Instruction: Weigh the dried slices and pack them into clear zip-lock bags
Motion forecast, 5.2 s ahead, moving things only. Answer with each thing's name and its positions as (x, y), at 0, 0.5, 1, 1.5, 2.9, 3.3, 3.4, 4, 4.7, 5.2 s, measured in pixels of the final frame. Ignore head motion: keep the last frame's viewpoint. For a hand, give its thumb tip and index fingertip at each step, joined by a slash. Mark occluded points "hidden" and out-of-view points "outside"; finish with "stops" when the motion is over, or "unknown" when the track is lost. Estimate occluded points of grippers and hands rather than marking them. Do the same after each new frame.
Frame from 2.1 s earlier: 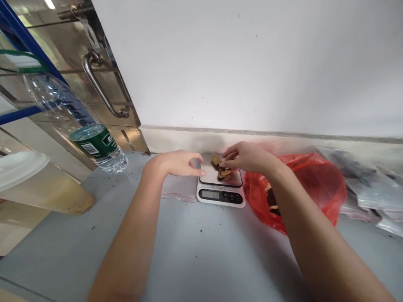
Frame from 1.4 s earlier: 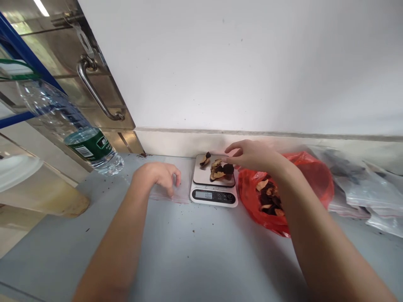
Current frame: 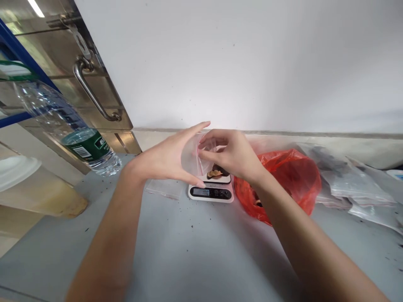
clear zip-lock bag: (184, 163) (177, 164) (179, 167) (181, 171) (179, 176) (178, 171) (177, 171) (180, 171) (208, 174) (205, 159)
handful of dried slices: (217, 172) (213, 169) (215, 167) (215, 165) (212, 160) (165, 181) (164, 181) (174, 182) (211, 197) (199, 176)
left hand: (208, 184)/(207, 125) (194, 174)/(186, 152) (193, 177)/(188, 157) (196, 179)/(191, 163) (200, 181)/(194, 165) (195, 175)/(190, 161) (192, 175)/(187, 161) (200, 175)/(198, 156) (210, 172)/(213, 133) (207, 153)/(199, 144)
right hand: (193, 153)/(197, 150) (204, 170)/(208, 156) (217, 176)/(207, 169) (217, 169)/(211, 169) (220, 166)/(210, 164) (200, 156)/(188, 152) (201, 159)/(189, 153) (198, 157)/(192, 144) (213, 152)/(222, 154) (225, 156)/(236, 153)

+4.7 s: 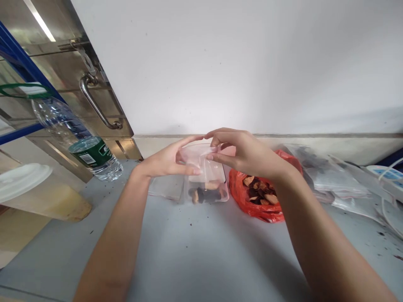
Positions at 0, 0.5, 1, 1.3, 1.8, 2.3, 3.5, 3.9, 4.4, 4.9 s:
clear zip-lock bag: (203, 174) (200, 161) (205, 149) (206, 153) (210, 154) (210, 158) (215, 166) (216, 167) (214, 161) (257, 169)
handful of dried slices: (205, 193) (194, 176) (202, 165) (201, 168) (206, 171) (207, 175) (213, 179) (215, 179) (211, 176) (250, 180)
left hand: (204, 171)/(207, 138) (202, 155)/(195, 147) (201, 135)/(193, 141) (203, 137)/(195, 139) (202, 138)/(193, 134) (205, 138)/(192, 144) (212, 146)/(208, 153) (215, 147)/(214, 155) (206, 141)/(199, 149) (264, 133)/(271, 143)
right hand: (206, 154)/(214, 156) (217, 157)/(226, 155) (216, 155)/(220, 156) (217, 155)/(218, 155) (219, 146)/(232, 152) (223, 150)/(241, 152) (219, 151)/(226, 159) (210, 150)/(233, 160) (233, 149)/(245, 156) (261, 162)/(266, 170)

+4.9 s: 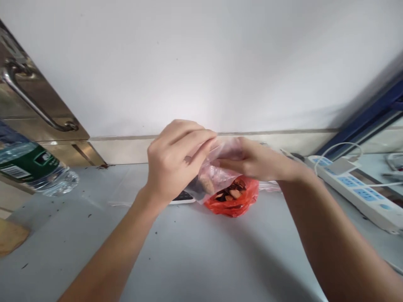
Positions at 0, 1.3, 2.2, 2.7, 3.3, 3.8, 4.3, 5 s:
clear zip-lock bag: (213, 171) (287, 164) stops
left hand: (210, 136)/(219, 145) (207, 183)/(208, 174) (208, 183)/(203, 187) (204, 180)/(198, 187) (201, 180)/(197, 188) (200, 182)/(198, 189) (200, 181)/(197, 188) (201, 184)/(202, 185)
right hand: (215, 164)/(220, 171) (221, 165)/(219, 172) (228, 197)/(212, 176) (222, 196)/(210, 183) (223, 180)/(217, 175) (231, 186)/(220, 181) (217, 189)/(206, 176) (213, 180)/(210, 180)

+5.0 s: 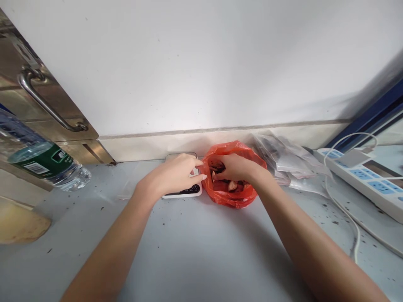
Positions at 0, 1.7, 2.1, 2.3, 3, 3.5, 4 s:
handful of dried slices: hidden hidden hidden hidden hidden (226, 162) (210, 157)
left hand: (205, 177)/(206, 179) (203, 177)/(203, 179) (204, 177)/(204, 178) (203, 177)/(204, 179) (203, 178)/(206, 181) (202, 176)/(206, 178) (174, 162)/(175, 156)
right hand: (217, 174)/(214, 175) (224, 178)/(222, 176) (223, 178)/(222, 174) (221, 181)/(222, 175) (231, 178)/(224, 174) (231, 174)/(219, 161) (209, 168)/(202, 157)

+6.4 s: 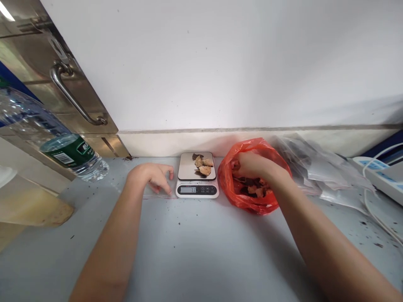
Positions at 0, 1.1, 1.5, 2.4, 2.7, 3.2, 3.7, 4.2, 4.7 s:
clear zip-lock bag: (159, 189) (159, 189) (159, 189) (159, 189) (159, 189) (159, 189) (158, 189) (152, 182) (152, 181)
pale dried slice: hidden (213, 161) (197, 164) stops
small dried slice: hidden hidden hidden hidden hidden hidden hidden (227, 157) (201, 174)
left hand: (174, 198)/(170, 182) (172, 197)/(169, 182) (171, 198)/(170, 183) (159, 195)/(166, 183) (159, 195)/(167, 183) (165, 201)/(169, 181) (166, 197)/(171, 181) (160, 181)/(164, 169) (162, 179)/(165, 168)
right hand: (234, 174)/(238, 175) (220, 161)/(210, 157) (206, 167)/(198, 163) (205, 154)/(208, 159) (204, 157)/(209, 163) (254, 173)/(259, 173) unknown

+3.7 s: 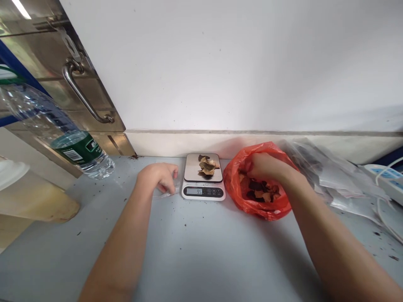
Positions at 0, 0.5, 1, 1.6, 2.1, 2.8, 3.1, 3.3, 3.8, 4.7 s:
clear zip-lock bag: (165, 189) (161, 181) (162, 181) (176, 184) (178, 177) (159, 168) (161, 172) (159, 174) (165, 176) (170, 177)
handful of dried slices: (207, 168) (207, 168) (207, 168) (207, 168) (207, 168) (207, 168) (202, 167) (199, 169) (198, 173) (198, 173)
small dried slice: hidden (236, 160) (208, 176) hidden hidden hidden hidden hidden hidden hidden
left hand: (171, 197)/(176, 182) (167, 181)/(170, 169) (169, 179)/(171, 168) (188, 170)/(182, 160) (194, 184)/(185, 175) (166, 168)/(167, 156) (168, 170)/(168, 160) (167, 172)/(167, 161) (178, 175)/(174, 165) (187, 171)/(180, 159)

